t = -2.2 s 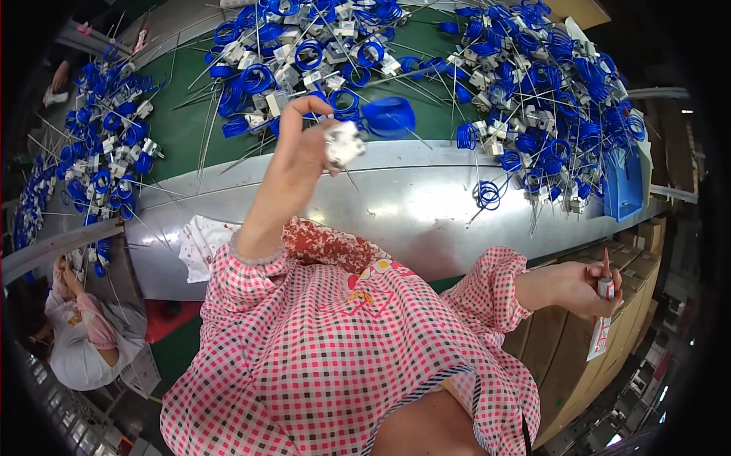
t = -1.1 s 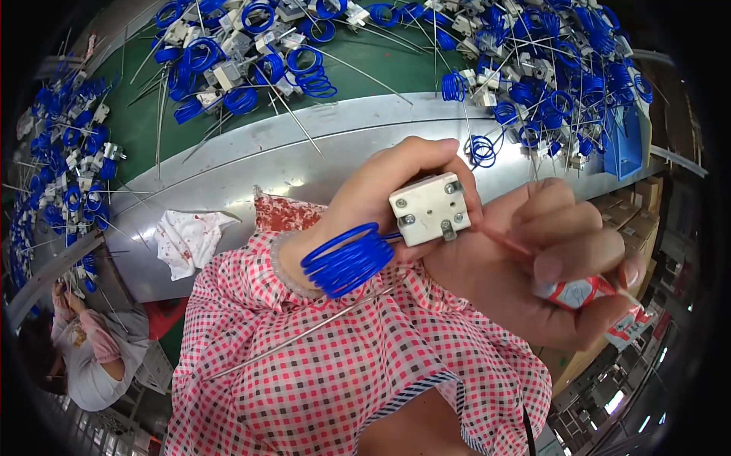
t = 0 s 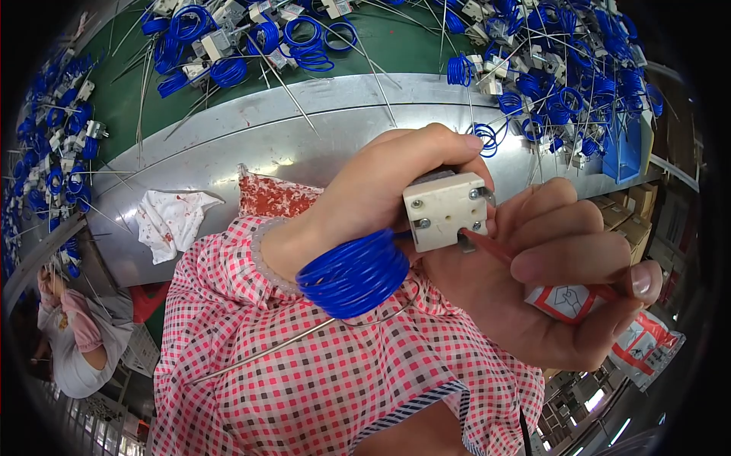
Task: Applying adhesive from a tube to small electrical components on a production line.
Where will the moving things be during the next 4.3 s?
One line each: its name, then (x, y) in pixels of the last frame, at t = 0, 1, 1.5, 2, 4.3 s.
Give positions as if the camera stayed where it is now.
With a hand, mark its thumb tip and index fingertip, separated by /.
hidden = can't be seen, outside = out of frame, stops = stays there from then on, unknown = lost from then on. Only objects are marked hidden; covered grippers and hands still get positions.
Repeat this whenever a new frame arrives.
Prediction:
red and white adhesive tube: (594, 312) (584, 319) (589, 295) (591, 284) (591, 299)
right hand: (625, 334)/(652, 257) (615, 333)/(631, 276) (630, 305)/(644, 252) (629, 307)/(636, 230) (607, 289)/(608, 275)

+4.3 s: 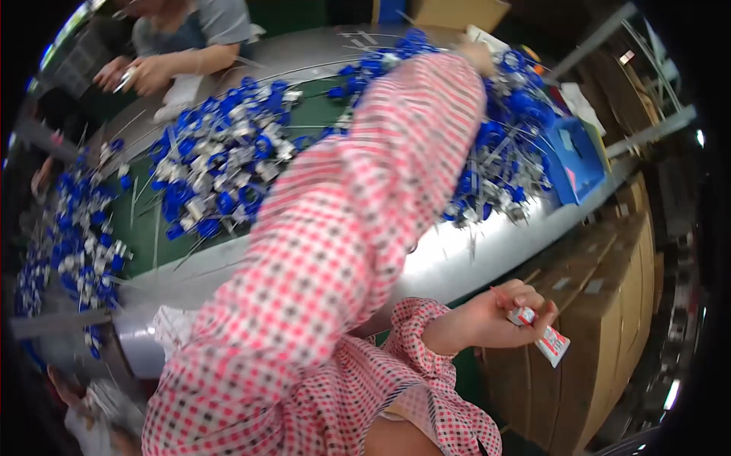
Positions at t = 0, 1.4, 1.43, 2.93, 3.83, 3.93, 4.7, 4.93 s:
red and white adhesive tube: (539, 332) (489, 273) (488, 272) (438, 296) (327, 300) (323, 298) (322, 325) (325, 323)
white thermostat with blue coil: hidden (102, 214) (100, 217) (270, 257) (289, 274) stops
left hand: (495, 62)/(484, 51) (109, 221)/(104, 208) (101, 226)/(101, 209) (224, 237)/(291, 218) (237, 242)/(322, 244) stops
right hand: (554, 312)/(551, 299) (489, 243)/(487, 228) (489, 243)/(486, 227) (466, 286)/(446, 255) (364, 303)/(308, 289) (347, 298)/(307, 295) (354, 372)/(302, 296) (360, 364)/(302, 296)

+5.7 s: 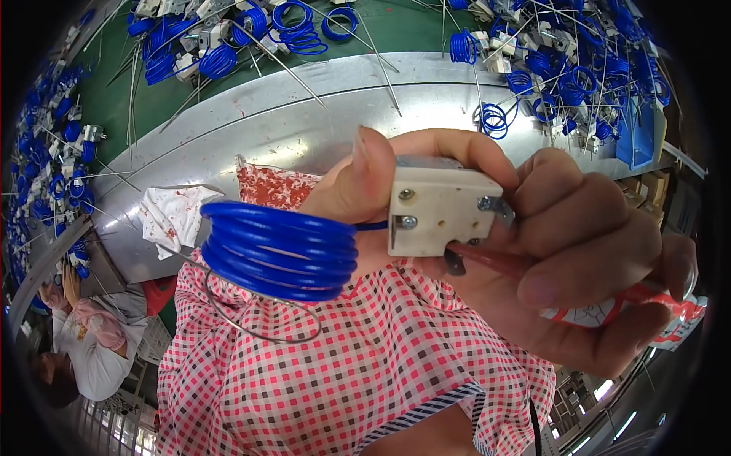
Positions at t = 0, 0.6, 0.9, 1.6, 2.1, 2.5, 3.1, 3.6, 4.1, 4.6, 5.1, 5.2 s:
red and white adhesive tube: (605, 309) (605, 306) (623, 299) (604, 303) (605, 294) (617, 275) (618, 258) (615, 261) (617, 240) stops
white thermostat with blue coil: (441, 211) (428, 209) (433, 192) hidden hidden hidden hidden hidden hidden hidden hidden hidden
white thermostat with blue coil: hidden hidden hidden hidden hidden hidden hidden hidden (261, 102) (294, 72) stops
white thermostat with loose blue coil: hidden hidden hidden hidden hidden hidden hidden hidden hidden (243, 33) (267, 65) (241, 65)
left hand: (305, 104)/(493, 154) (325, 106)/(480, 168) (332, 100)/(474, 155) unknown
right hand: (665, 347)/(632, 298) (651, 339)/(674, 227) (642, 326)/(686, 269) (619, 296)/(618, 281) (621, 282)/(621, 269) (635, 255)/(630, 238) (632, 228)/(627, 212) (630, 239)/(626, 218) (631, 218)/(624, 198) (628, 217)/(623, 199) (626, 214)/(620, 198) (627, 211)/(620, 195)

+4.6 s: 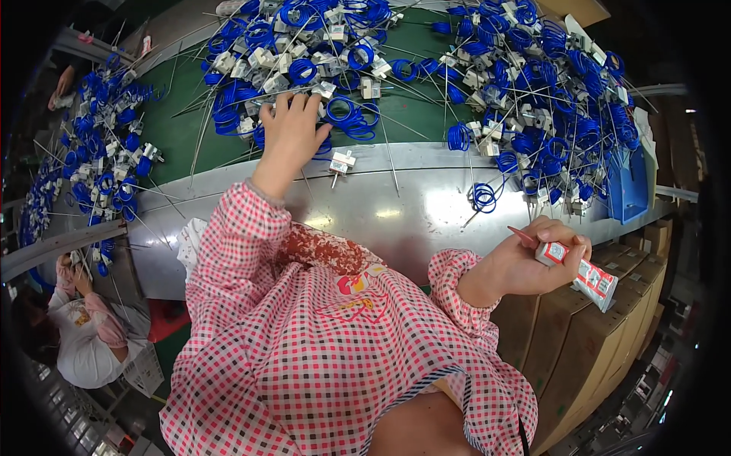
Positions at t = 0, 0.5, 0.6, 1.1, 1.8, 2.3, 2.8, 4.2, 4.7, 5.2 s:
red and white adhesive tube: (576, 269) (577, 269) (576, 266) (576, 265) (594, 270) (563, 259) (549, 243) (325, 278) (306, 280) (285, 288)
white thermostat with loose blue coil: (299, 112) (316, 142) (301, 139) (245, 95) (330, 143) (400, 247) (375, 247) (185, 281) (194, 270) (181, 285)
white rag with red spots: (192, 243) (192, 243) (192, 243) (192, 243) (192, 243) (192, 243) (192, 243) (192, 243) (192, 243) (198, 260)
heavily red-stained cloth: (326, 249) (326, 249) (326, 249) (326, 249) (326, 249) (326, 249) (326, 249) (326, 249) (293, 239) (304, 236)
left hand: (328, 123)/(320, 97) (313, 155)/(322, 132) (304, 150)/(309, 123) (278, 99)/(256, 78) (350, 183)/(368, 119) (428, 285)/(462, 208) (408, 284)/(444, 210) (192, 270)/(181, 261) (205, 260)/(192, 248) (186, 267)/(172, 269)
right hand: (585, 246)/(579, 234) (583, 244)/(578, 235) (584, 242)/(578, 232) (583, 240)/(578, 232) (606, 250)/(596, 243) (601, 269)/(588, 230) (606, 266)/(585, 213) (299, 267)/(293, 257) (322, 263)/(301, 247) (257, 248)/(250, 230)

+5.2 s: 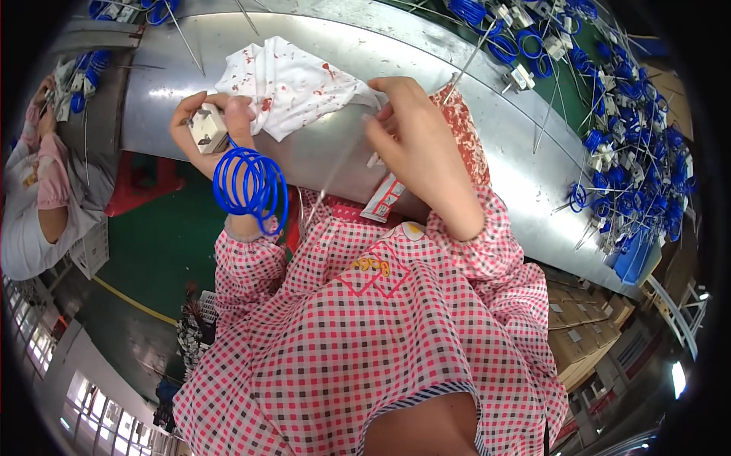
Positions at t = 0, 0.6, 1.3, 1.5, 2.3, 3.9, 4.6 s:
white thermostat with loose blue coil: (209, 128) (223, 137) (368, 181) (391, 192) (421, 219) (412, 275) (375, 260)
white rag with red spots: (291, 85) (345, 98) (395, 124) (393, 130) (370, 144) (358, 164) (309, 132)
left hand: (237, 99)/(204, 96) (257, 110)/(217, 106) (390, 196)/(407, 194) (412, 227)/(423, 226) (423, 240)/(431, 242) (412, 270)/(431, 271) (384, 251)/(398, 250)
right hand: (377, 117)/(378, 88) (414, 86)/(393, 90) (422, 114)/(427, 106) (420, 121)/(426, 113) (417, 132)/(422, 127) (396, 146)/(399, 132) (408, 117)/(397, 97)

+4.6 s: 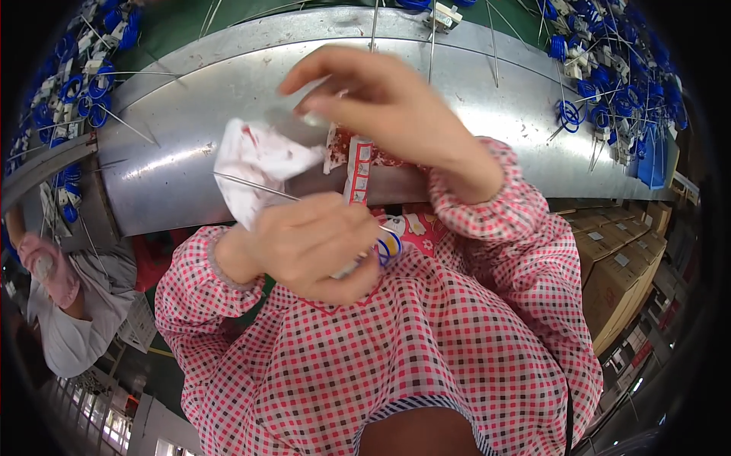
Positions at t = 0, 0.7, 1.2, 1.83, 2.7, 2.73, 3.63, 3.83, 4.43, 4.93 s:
red and white adhesive tube: (360, 169) (354, 174) (561, 146) (644, 228) (476, 233) (475, 234) (480, 235) (504, 217) (519, 191) (476, 215)
white thermostat with loose blue coil: (346, 266) (172, 116) (237, 120) (502, 208) (398, 186) (404, 193) (430, 209) stops
white rag with red spots: (257, 165) (247, 146) stops
left hand: (355, 253)/(364, 249) (200, 90)/(157, 80) (260, 140)/(239, 63) (521, 248)/(536, 169) (405, 191)/(422, 163) (410, 199)/(427, 172) (434, 220)/(447, 189) stops
right hand: (320, 116)/(302, 102) (374, 194)/(351, 181) (558, 154)/(559, 112) (673, 252)/(678, 204) (466, 224)/(470, 210) (466, 227)/(466, 213) (465, 233)/(466, 218) (484, 213)/(490, 195) (509, 182)/(501, 175) (474, 214)/(470, 193)

